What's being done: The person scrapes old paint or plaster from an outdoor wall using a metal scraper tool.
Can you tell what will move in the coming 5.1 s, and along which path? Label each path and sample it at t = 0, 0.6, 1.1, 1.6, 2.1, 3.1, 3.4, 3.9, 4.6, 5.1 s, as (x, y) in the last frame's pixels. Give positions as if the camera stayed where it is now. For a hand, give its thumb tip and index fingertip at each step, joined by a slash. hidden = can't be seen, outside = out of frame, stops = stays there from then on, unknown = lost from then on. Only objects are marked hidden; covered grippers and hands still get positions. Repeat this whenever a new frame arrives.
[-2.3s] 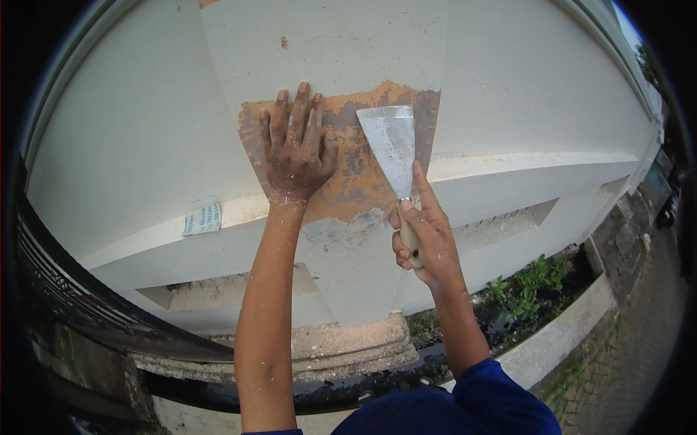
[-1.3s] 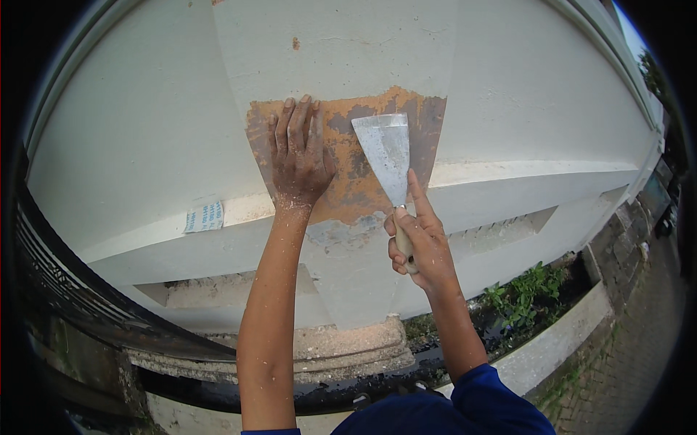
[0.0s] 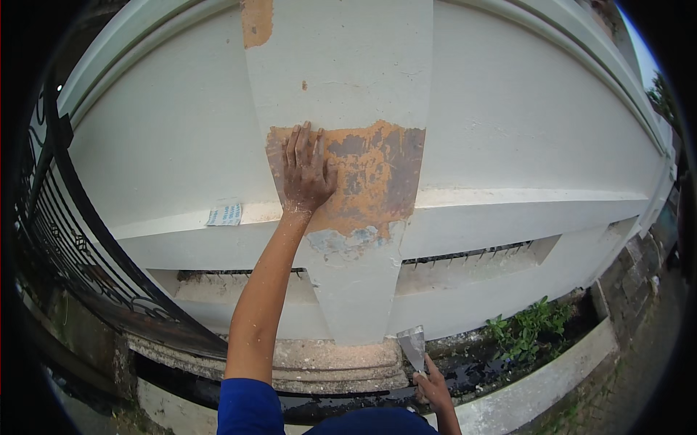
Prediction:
metal scraper with beige handle: (417, 356) (499, 248) (366, 161) (369, 194) (367, 169) (403, 175) (400, 184) (395, 175) (546, 156) (430, 197)
left hand: (326, 157)/(324, 129) (332, 151)/(321, 121) (318, 150)/(313, 118) (318, 153)/(317, 121) (321, 152)/(325, 120) (329, 152)/(333, 126) (344, 144)/(343, 112) (347, 150)/(347, 119) (355, 151)/(346, 116) (356, 154)/(352, 123)
right hand: (417, 375)/(428, 352) (496, 287)/(514, 253) (376, 191)/(388, 165) (373, 217)/(386, 191) (375, 198)/(390, 174) (406, 200)/(417, 177) (406, 210)/(416, 187) (399, 203)/(411, 180) (531, 191)/(549, 162) (435, 229)/(452, 200)

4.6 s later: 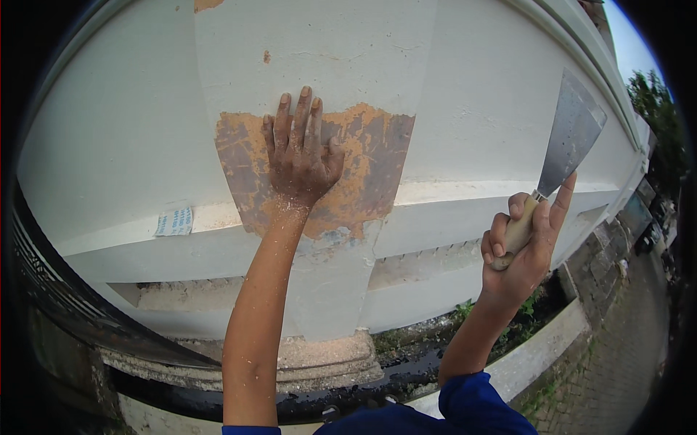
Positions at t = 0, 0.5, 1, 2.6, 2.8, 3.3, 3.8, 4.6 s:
metal scraper with beige handle: (556, 163) (416, 199) (380, 174) (381, 187) (382, 171) (391, 166) (383, 179) (383, 183)
right hand: (541, 201)/(556, 168) (425, 238)/(440, 201) (386, 206)/(396, 176) (388, 217)/(398, 187) (388, 204)/(399, 173) (398, 199)/(408, 168) (390, 209)/(400, 179) (389, 215)/(399, 185)

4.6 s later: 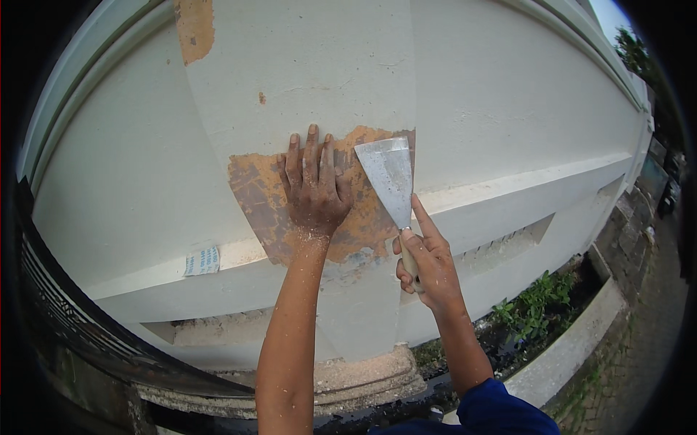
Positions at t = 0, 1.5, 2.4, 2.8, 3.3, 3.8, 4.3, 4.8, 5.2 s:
metal scraper with beige handle: (395, 199) (387, 196) (385, 190) (383, 185) (386, 185) (392, 188) (391, 193) (389, 190) (385, 184)
right hand: (405, 230)/(412, 198) (397, 227)/(405, 195) (395, 223)/(404, 191) (393, 218)/(402, 186) (394, 216)/(404, 187) (401, 218)/(409, 189) (400, 223)/(407, 192) (397, 222)/(406, 190) (395, 215)/(405, 185)

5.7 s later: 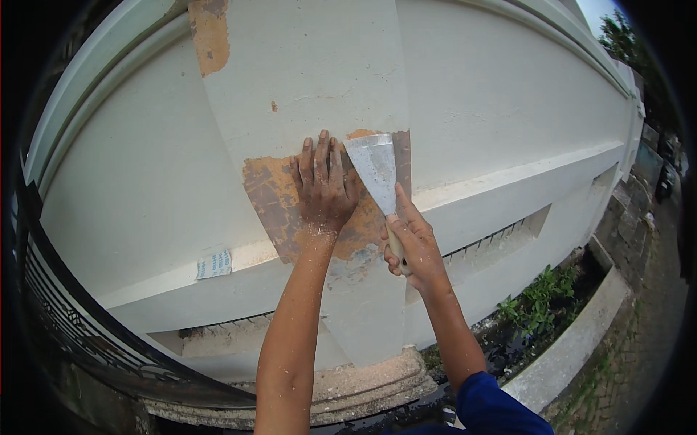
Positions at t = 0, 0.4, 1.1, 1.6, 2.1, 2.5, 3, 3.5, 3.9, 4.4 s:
metal scraper with beige handle: (381, 189) (379, 185) (398, 191) (397, 175) (404, 194) (407, 186) (409, 187) (408, 182) stops
left hand: (341, 170)/(331, 142) (338, 170)/(329, 140) (337, 176)/(335, 142) (339, 176)/(346, 146) (342, 177)/(347, 148) (341, 177)/(346, 147) (338, 178)/(345, 147) stops
right hand: (392, 216)/(399, 189) (389, 212)/(396, 185) (406, 215)/(412, 189) (406, 205)/(413, 179) (413, 219)/(419, 194) (415, 211)/(421, 186) (419, 213)/(423, 188) (419, 208)/(422, 182) stops

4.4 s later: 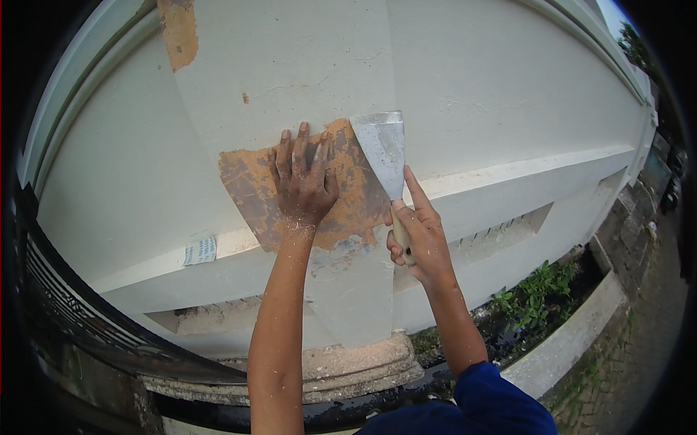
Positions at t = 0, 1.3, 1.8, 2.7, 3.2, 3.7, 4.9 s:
metal scraper with beige handle: (389, 172) (394, 176) (399, 186) (395, 180) (392, 177) (389, 178) (381, 163)

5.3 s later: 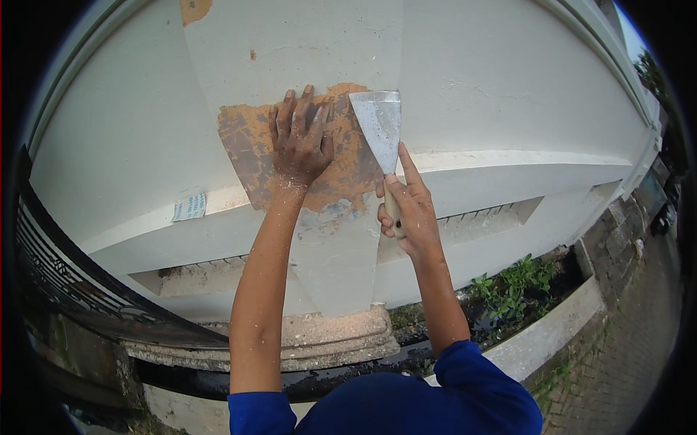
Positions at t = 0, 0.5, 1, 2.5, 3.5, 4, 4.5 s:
metal scraper with beige handle: (383, 148) (377, 135) (380, 149) (374, 155) (365, 152) (360, 139) (369, 152)
right hand: (389, 174)/(399, 146) (383, 167)/(395, 140) (384, 176)/(396, 146) (376, 184)/(390, 155) (368, 181)/(383, 150) (366, 171)/(380, 143) (372, 179)/(386, 151)

